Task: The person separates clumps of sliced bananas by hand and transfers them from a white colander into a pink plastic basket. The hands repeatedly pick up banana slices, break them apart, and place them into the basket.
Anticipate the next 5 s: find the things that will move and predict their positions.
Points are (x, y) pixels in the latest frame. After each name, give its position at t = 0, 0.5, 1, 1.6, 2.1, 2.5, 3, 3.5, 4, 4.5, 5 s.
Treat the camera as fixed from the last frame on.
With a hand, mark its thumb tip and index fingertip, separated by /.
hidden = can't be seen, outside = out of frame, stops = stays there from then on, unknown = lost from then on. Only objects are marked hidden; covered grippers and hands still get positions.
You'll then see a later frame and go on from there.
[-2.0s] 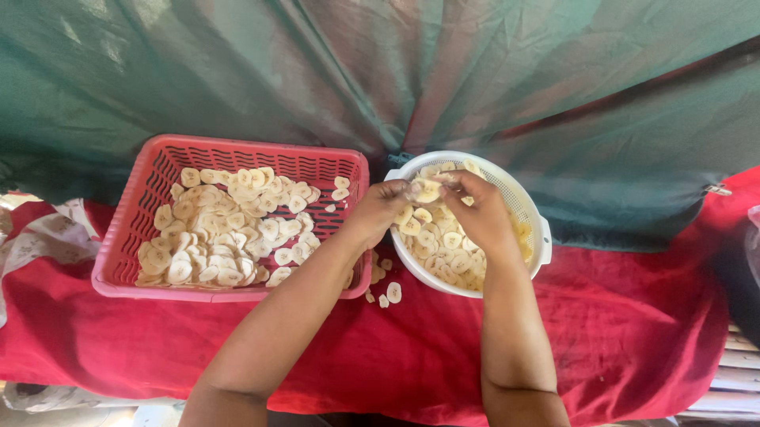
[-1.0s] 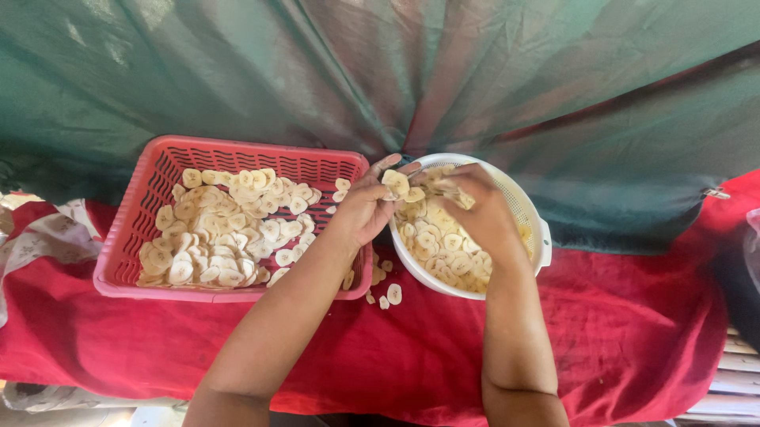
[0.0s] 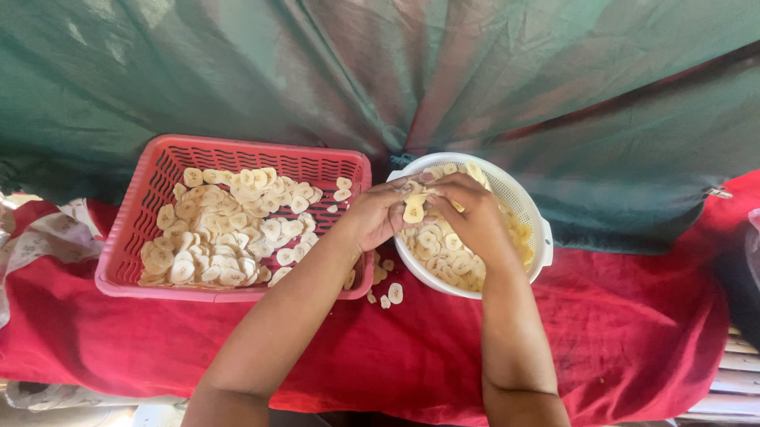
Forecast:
clump of banana slices: (414, 205) (419, 211) (417, 210) (424, 192) (406, 201) (413, 197) hidden hidden hidden hidden hidden
clump of banana slices: (283, 231) (283, 231) (283, 231) (283, 231) (283, 231) (283, 231) (283, 231) (283, 231) (272, 230) (295, 186) (411, 185)
left hand: (405, 191)/(426, 178) (421, 210)/(429, 176) (419, 227)/(427, 177) (416, 197)/(421, 187) (403, 190)/(415, 165) (408, 184)/(410, 146) (265, 177)/(265, 153) (302, 232)/(290, 210) (296, 237)/(290, 224) (294, 184)/(300, 169) (401, 179)/(405, 163)
right hand: (430, 202)/(428, 187) (430, 205)/(429, 193) (423, 216)/(423, 200) (477, 174)/(482, 165) (466, 175)/(474, 159) (422, 201)/(429, 181) (464, 167)/(463, 160) (458, 170)/(456, 162) (453, 166)/(454, 160) (422, 181)/(423, 170) (431, 191)/(427, 171)

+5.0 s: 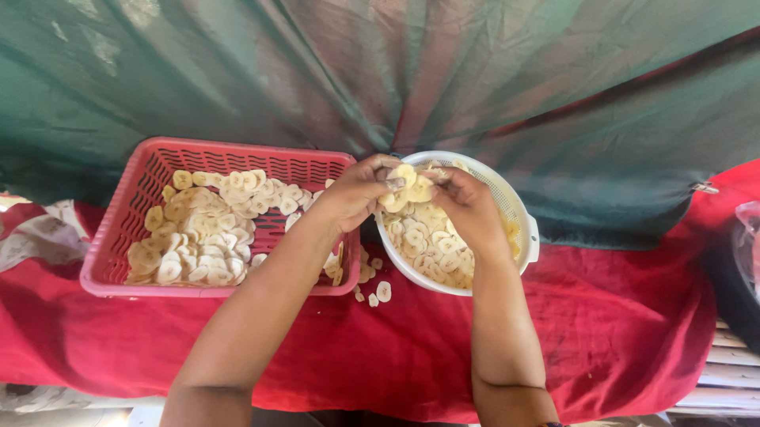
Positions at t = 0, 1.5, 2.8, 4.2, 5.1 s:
clump of banana slices: (406, 187) (406, 199) stops
left hand: (399, 182)/(404, 166) (413, 196)/(420, 184) (415, 191)/(424, 191) (409, 200)/(415, 175) (411, 194)/(414, 173)
right hand: (430, 193)/(425, 174) (450, 181)/(451, 170) (438, 190)/(433, 172) (424, 208)/(421, 191) (429, 199)/(435, 177)

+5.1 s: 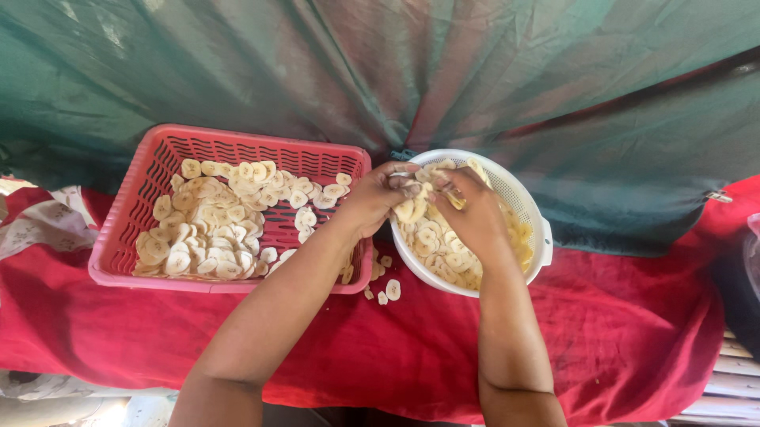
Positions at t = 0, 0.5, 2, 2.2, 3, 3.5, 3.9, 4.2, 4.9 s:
clump of banana slices: (413, 202) (407, 186) (414, 198) (417, 197) (420, 187) (433, 177) (432, 183) (434, 183) (428, 177)
left hand: (412, 191)/(416, 170) (392, 175)/(400, 156) (405, 203)/(415, 157) (407, 208)/(417, 159) (412, 196)/(410, 146) (415, 184)/(416, 155) (416, 183)/(423, 176) stops
right hand: (432, 196)/(439, 174) (431, 199)/(429, 180) (423, 205)/(422, 185) (435, 197)/(432, 179) (478, 168)/(486, 161) (449, 188)/(449, 179) (442, 191)/(440, 178) (460, 179)/(464, 170) (487, 174)/(501, 163)

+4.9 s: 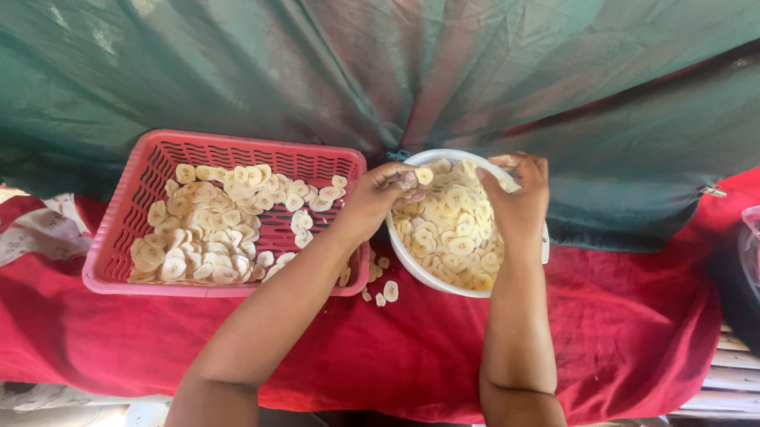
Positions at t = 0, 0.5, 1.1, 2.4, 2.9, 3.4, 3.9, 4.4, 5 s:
clump of banana slices: (245, 180) (245, 180) (245, 180) (245, 180) (245, 174) (249, 173) (381, 177) (404, 180) (415, 181)
left hand: (412, 179)/(420, 175) (410, 191)/(424, 168) (422, 198)/(418, 150) (239, 182)/(220, 172) (247, 172)/(232, 168) (254, 173)/(242, 163) (376, 174)/(390, 161) (401, 180)/(413, 165) (403, 185)/(425, 156)
right hand: (481, 171)/(494, 161) (460, 179)/(468, 176) (436, 198)/(436, 183) (467, 169)/(464, 152) (459, 166)/(458, 151) (448, 170)/(446, 156) (427, 183)/(432, 162) (455, 178)/(456, 167) (465, 185)/(460, 165)

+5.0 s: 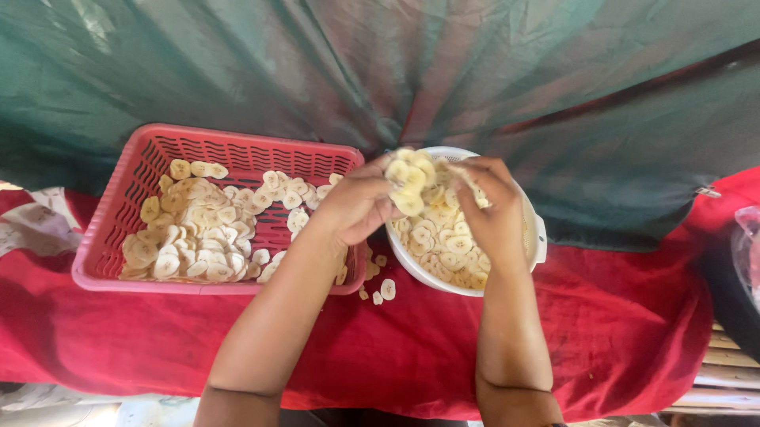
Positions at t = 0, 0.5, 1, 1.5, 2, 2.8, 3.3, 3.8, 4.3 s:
clump of banana slices: (410, 181) (429, 199) (431, 197) (423, 202) (429, 199) (419, 187) (425, 198) stops
left hand: (396, 185)/(419, 156) (423, 210)/(450, 182) (416, 202)/(440, 171) (410, 202)/(441, 170) (410, 201)/(441, 174) (415, 191)/(425, 160) (425, 209)/(441, 171) (427, 206)/(436, 171) (414, 195)/(434, 168)
right hand: (458, 186)/(454, 166) (437, 205)/(437, 180) (478, 182)/(479, 168) (433, 218)/(429, 191) (460, 185)/(458, 173) (479, 180)/(479, 166) (453, 186)/(454, 180) (452, 195)/(458, 175) (447, 207)/(450, 185)

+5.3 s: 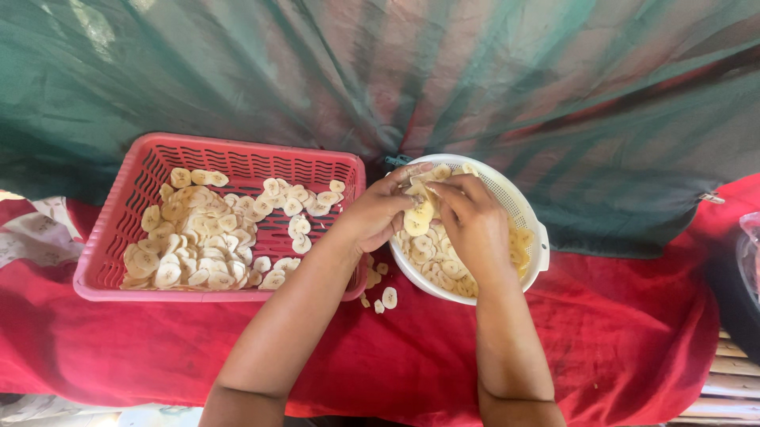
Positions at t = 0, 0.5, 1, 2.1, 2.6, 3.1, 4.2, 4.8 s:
clump of banana slices: (418, 209) (414, 203) (428, 207) (402, 189) (407, 186) (400, 178) (447, 193) hidden
left hand: (415, 204)/(431, 169) (420, 197)/(428, 176) (432, 217)/(434, 157) (394, 183)/(395, 153) (405, 179)/(393, 135) (404, 179)/(390, 129) (400, 162)/(427, 157) (242, 192)/(218, 182)
right hand: (443, 201)/(431, 186) (442, 194)/(443, 176) (455, 197)/(454, 185) (482, 188)/(490, 170) (430, 206)/(432, 189) (471, 196)/(472, 184) (451, 204)/(456, 190) (470, 199)/(472, 182)

